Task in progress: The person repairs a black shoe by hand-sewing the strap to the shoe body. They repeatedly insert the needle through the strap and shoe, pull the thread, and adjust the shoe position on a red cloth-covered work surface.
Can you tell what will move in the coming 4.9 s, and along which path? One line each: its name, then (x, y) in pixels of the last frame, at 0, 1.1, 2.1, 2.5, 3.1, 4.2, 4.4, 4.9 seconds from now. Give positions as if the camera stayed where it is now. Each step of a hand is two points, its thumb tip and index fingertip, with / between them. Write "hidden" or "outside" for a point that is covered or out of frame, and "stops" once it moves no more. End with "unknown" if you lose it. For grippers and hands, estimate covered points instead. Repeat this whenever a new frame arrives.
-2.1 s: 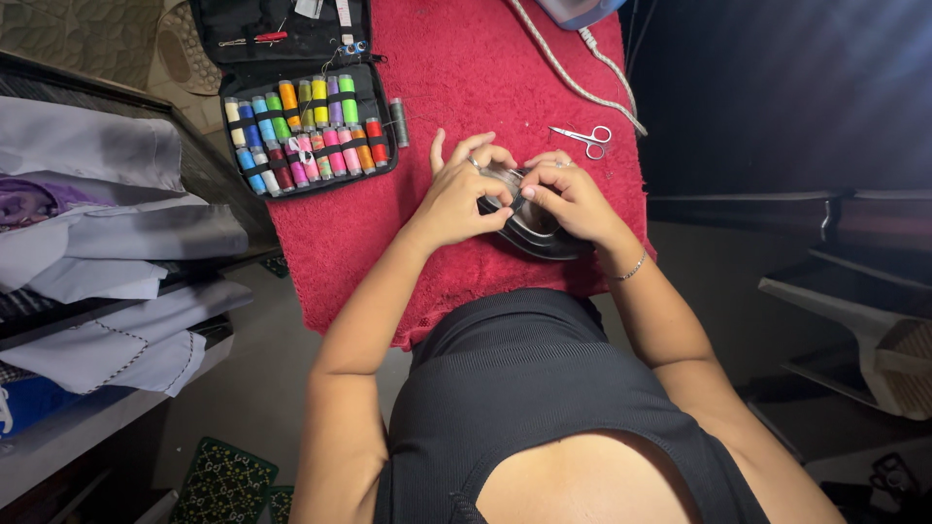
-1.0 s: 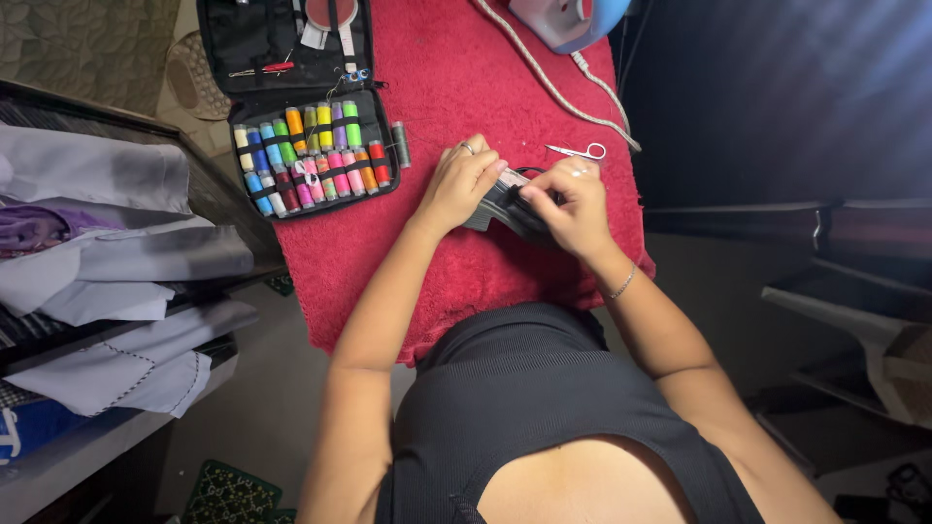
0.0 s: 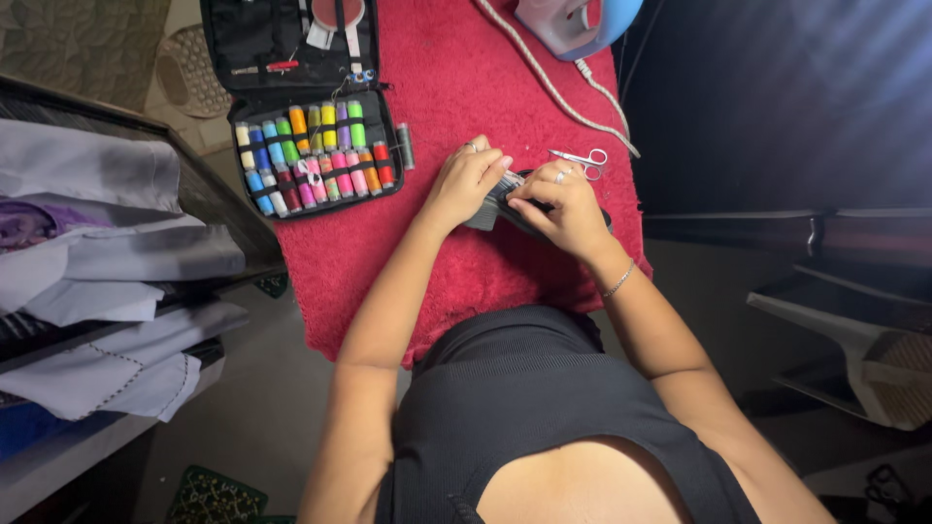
sewing needle with thread: (507, 198) (509, 199) (510, 199) (512, 201) (520, 208) (523, 207) (518, 197) (534, 179)
left hand: (506, 160)/(493, 171) (509, 184)/(498, 189) (501, 172)/(491, 180) (501, 173)/(488, 180) (503, 174)/(488, 182) (515, 219)/(495, 192) (515, 215)/(492, 186) (504, 186)/(493, 187)
right hand: (515, 207)/(518, 200) (509, 211)/(542, 210) (518, 203)/(512, 195) (521, 206)/(518, 204) (533, 212)/(527, 208) (521, 230)/(537, 205) (521, 203)/(531, 196) (541, 175)/(540, 184)

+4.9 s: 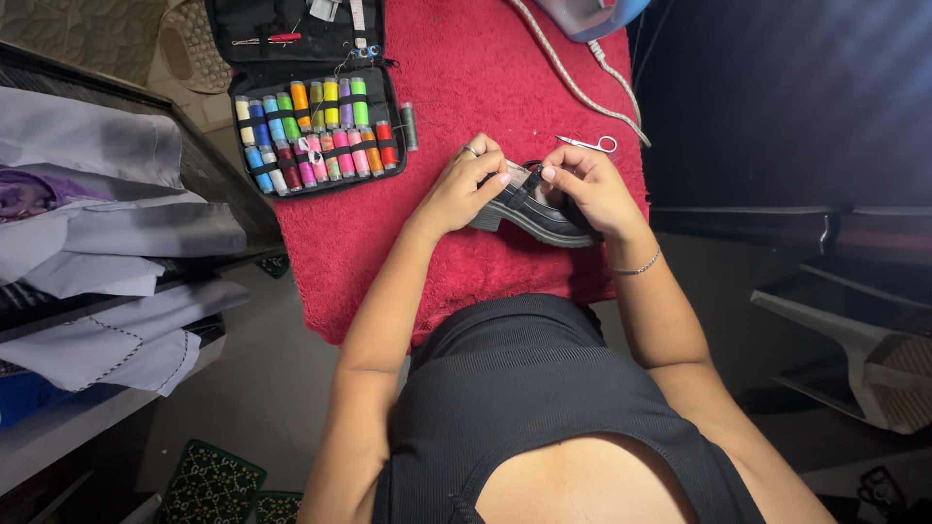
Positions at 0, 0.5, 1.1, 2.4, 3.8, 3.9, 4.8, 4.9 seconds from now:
sewing needle with thread: (539, 172) (518, 188) (508, 195) (534, 175) (583, 170) (554, 176) (526, 196) (525, 196)
left hand: (508, 178)/(497, 178) (506, 168)/(497, 167) (505, 167)/(498, 166) (521, 200)/(518, 188) (512, 198)/(507, 197) (515, 198)/(508, 194) (522, 207)/(514, 204) (519, 202)/(511, 203)
right hand: (546, 168)/(545, 177) (523, 196)/(526, 189) (511, 206)/(514, 198) (542, 170)/(539, 180) (589, 179)/(590, 166) (556, 197)/(560, 179) (529, 204)/(530, 203) (528, 203)/(529, 203)

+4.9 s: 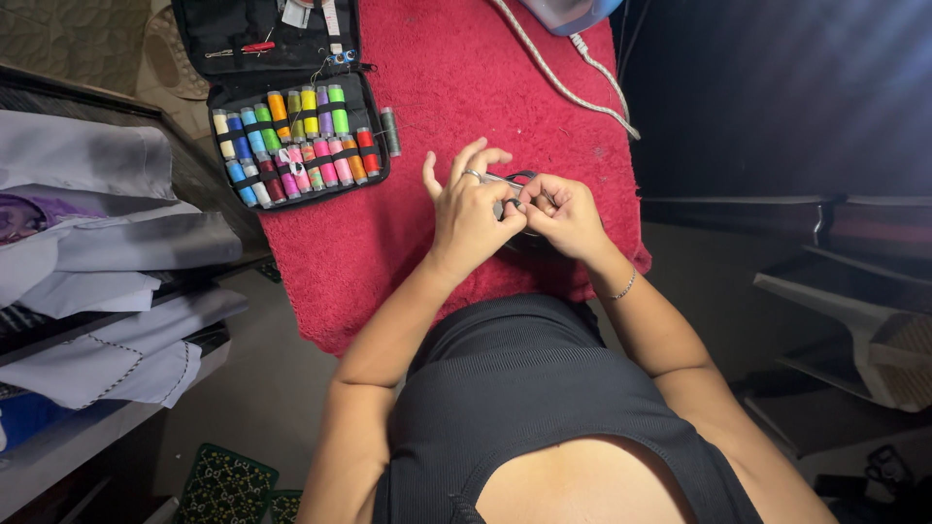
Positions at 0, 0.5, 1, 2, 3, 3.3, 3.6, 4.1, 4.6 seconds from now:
sewing needle with thread: (520, 201) (522, 198) (546, 183) hidden hidden hidden hidden hidden hidden
left hand: (514, 208)/(505, 209) (516, 210)/(508, 208) (513, 205)/(502, 201) (514, 198)/(506, 193) (506, 189)/(510, 188) (505, 189)/(512, 189) (505, 189)/(510, 191) (504, 187)/(510, 189) (503, 187)/(495, 189)
right hand: (522, 207)/(524, 207) (526, 204)/(527, 204) (549, 193)/(550, 177) (541, 200)/(535, 191) stops

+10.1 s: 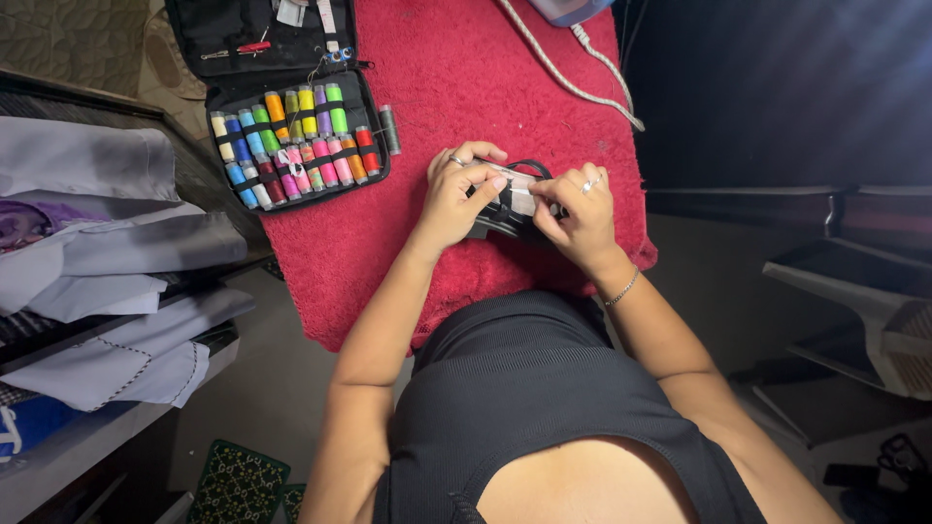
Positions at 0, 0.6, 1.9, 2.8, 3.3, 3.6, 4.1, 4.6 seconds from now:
left hand: (501, 183)/(505, 181) (507, 203)/(495, 199) (506, 205)/(496, 200) (510, 227)/(509, 221) (487, 176)/(496, 146) (481, 172)/(480, 131) (484, 170)/(482, 132) (486, 186)/(489, 162)
right hand: (537, 199)/(537, 191) (543, 202)/(538, 192) (541, 203)/(537, 192) (573, 153)/(564, 147) (519, 182)/(521, 170) (516, 190)/(511, 184) (522, 194)/(506, 189) (505, 193)/(512, 193)

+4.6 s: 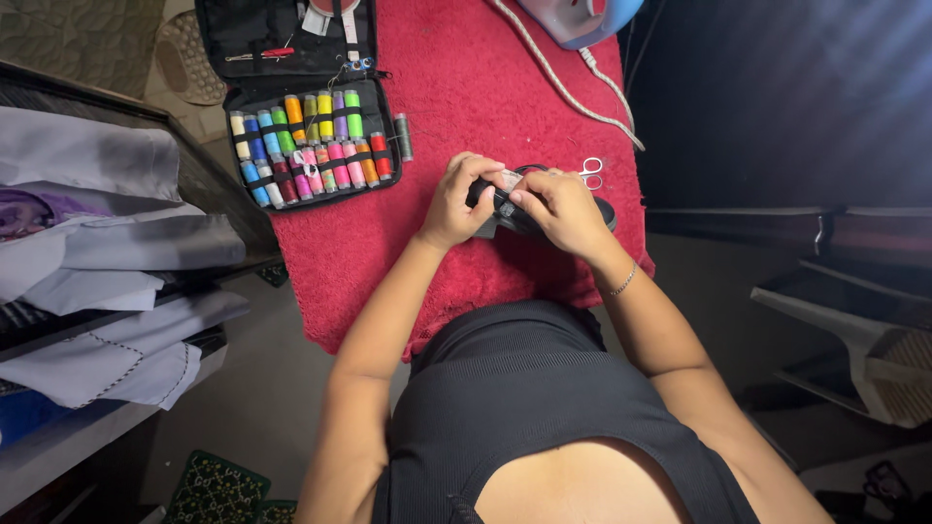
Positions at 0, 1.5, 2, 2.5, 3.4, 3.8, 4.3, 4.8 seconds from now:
black strap shoe: (521, 213) (538, 224) (536, 221) (529, 221) (542, 219) (519, 204) (529, 211) (519, 225)
left hand: (492, 188)/(496, 165) (519, 205)/(509, 173) (519, 201)/(501, 176) (522, 205)/(523, 191) (529, 204)/(521, 187) (515, 224)/(509, 160) (509, 223)/(506, 170) (510, 249)/(489, 236)
right hand: (510, 195)/(517, 196) (538, 179)/(525, 183) (529, 191)/(542, 180) (526, 206)/(537, 197) (541, 181)/(543, 185) (529, 192)/(532, 182) (525, 198)/(530, 181) (502, 260)/(492, 240)

